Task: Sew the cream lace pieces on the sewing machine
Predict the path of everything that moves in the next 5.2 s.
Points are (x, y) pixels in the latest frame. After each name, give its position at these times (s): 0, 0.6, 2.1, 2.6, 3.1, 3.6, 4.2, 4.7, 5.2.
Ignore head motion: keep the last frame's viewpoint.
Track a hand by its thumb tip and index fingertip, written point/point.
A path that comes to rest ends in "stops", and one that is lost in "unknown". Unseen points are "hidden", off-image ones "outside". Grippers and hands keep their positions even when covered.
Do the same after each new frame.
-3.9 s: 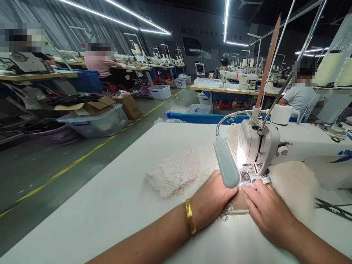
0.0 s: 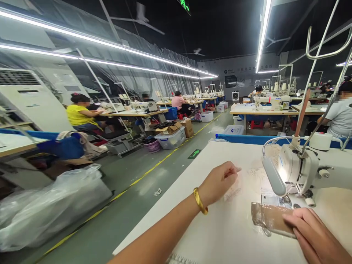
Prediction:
cream lace piece: (233, 185) (277, 238) (288, 239) (285, 237) (287, 238) (286, 238) (286, 246) (269, 224) (270, 218)
left hand: (235, 176)/(234, 181) (265, 232)/(260, 228) (287, 215)/(282, 221) (288, 215)/(282, 226) (291, 217)/(286, 228) (290, 220)/(283, 227) (287, 227)/(280, 238) (282, 215)/(274, 206) (270, 187)/(270, 190)
right hand: (295, 233)/(280, 217) (298, 239)/(281, 229) (292, 240)/(284, 223) (289, 220)/(290, 221) (292, 216)/(296, 224) (292, 216)/(296, 225) (298, 237)/(306, 254) (295, 230)/(305, 238) (304, 234)/(292, 236)

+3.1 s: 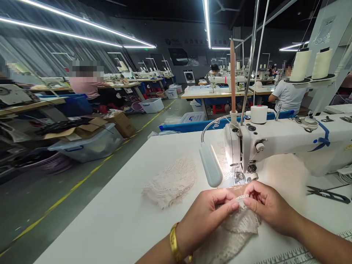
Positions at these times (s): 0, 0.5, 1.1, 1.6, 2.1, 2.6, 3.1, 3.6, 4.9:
cream lace piece: (238, 224) (237, 225) (232, 242) (225, 214) (225, 208) (228, 211) (230, 213) (231, 205) (231, 201)
left hand: (240, 202)/(238, 214) (240, 205)/(235, 214) (231, 222)/(226, 236) (238, 197)/(230, 192) (224, 175)/(224, 178) (222, 193)/(223, 197) unknown
right hand: (242, 199)/(247, 203) (243, 199)/(248, 205) (244, 224)/(253, 234) (248, 207)/(255, 213) (255, 207)/(245, 215) (254, 207)/(237, 209) (253, 207)/(236, 207) (254, 205)/(237, 203) (253, 203)/(239, 205)

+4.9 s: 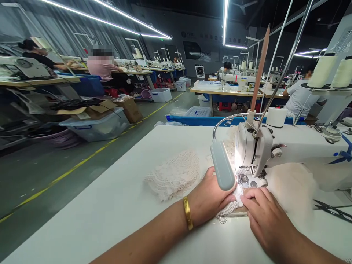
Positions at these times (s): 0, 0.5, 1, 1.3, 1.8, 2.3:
cream lace piece: (233, 204) (233, 202) (237, 197) (238, 195) (239, 193) (238, 189)
left hand: (233, 195)/(236, 192) (236, 196)/(234, 193) (235, 197)/(235, 200) (232, 193)/(233, 203) (235, 196)/(237, 208) (235, 191)/(235, 201)
right hand: (256, 210)/(242, 209) (257, 210)/(241, 210) (255, 209)/(239, 203) (255, 209)/(242, 209) (253, 209)/(242, 216) (251, 202)/(244, 207)

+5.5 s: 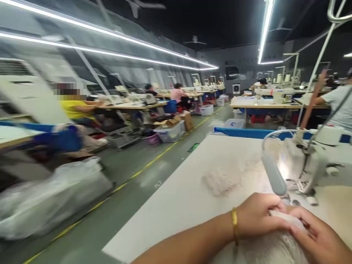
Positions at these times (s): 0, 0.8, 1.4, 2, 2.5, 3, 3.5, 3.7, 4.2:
cream lace piece: (282, 236) (287, 235) (287, 238) (267, 222) (267, 219) (268, 221) (276, 226) (276, 225) (275, 213)
left hand: (294, 229)/(287, 222) (286, 205)/(281, 217) (289, 210)/(283, 220) (281, 208)/(274, 203) (275, 190)/(270, 191) (275, 193)/(274, 194) (277, 200)/(275, 209) (280, 205)/(276, 212) (283, 207)/(279, 200)
right hand: (289, 224)/(284, 230) (292, 210)/(292, 217) (294, 212)/(296, 223) (298, 235)/(293, 227) (302, 232)/(283, 224) (303, 232)/(283, 223) (302, 230)/(283, 222) (301, 230)/(281, 220) (298, 223)/(289, 227)

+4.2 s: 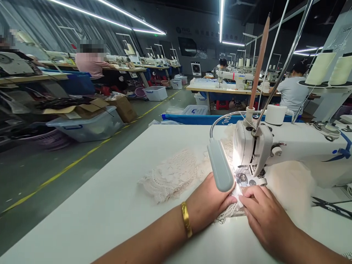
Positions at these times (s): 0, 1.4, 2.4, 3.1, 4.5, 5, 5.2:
cream lace piece: (232, 205) (233, 199) (237, 190) (208, 168) (209, 175) stops
cream lace piece: hidden hidden hidden hidden (174, 180) (170, 182) (164, 183)
right hand: (253, 207)/(244, 214) (249, 204)/(236, 194) (250, 201)/(244, 206) (252, 192)/(244, 181) unknown

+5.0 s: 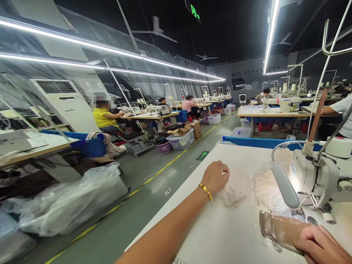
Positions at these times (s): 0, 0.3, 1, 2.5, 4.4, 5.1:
cream lace piece: (234, 187) (234, 186) outside (300, 253) (280, 230) (285, 238)
left hand: (226, 174)/(228, 178) (230, 167)/(229, 170) (282, 250)/(279, 245) (301, 229)/(293, 237) (283, 194)/(278, 196) (282, 214)/(286, 229)

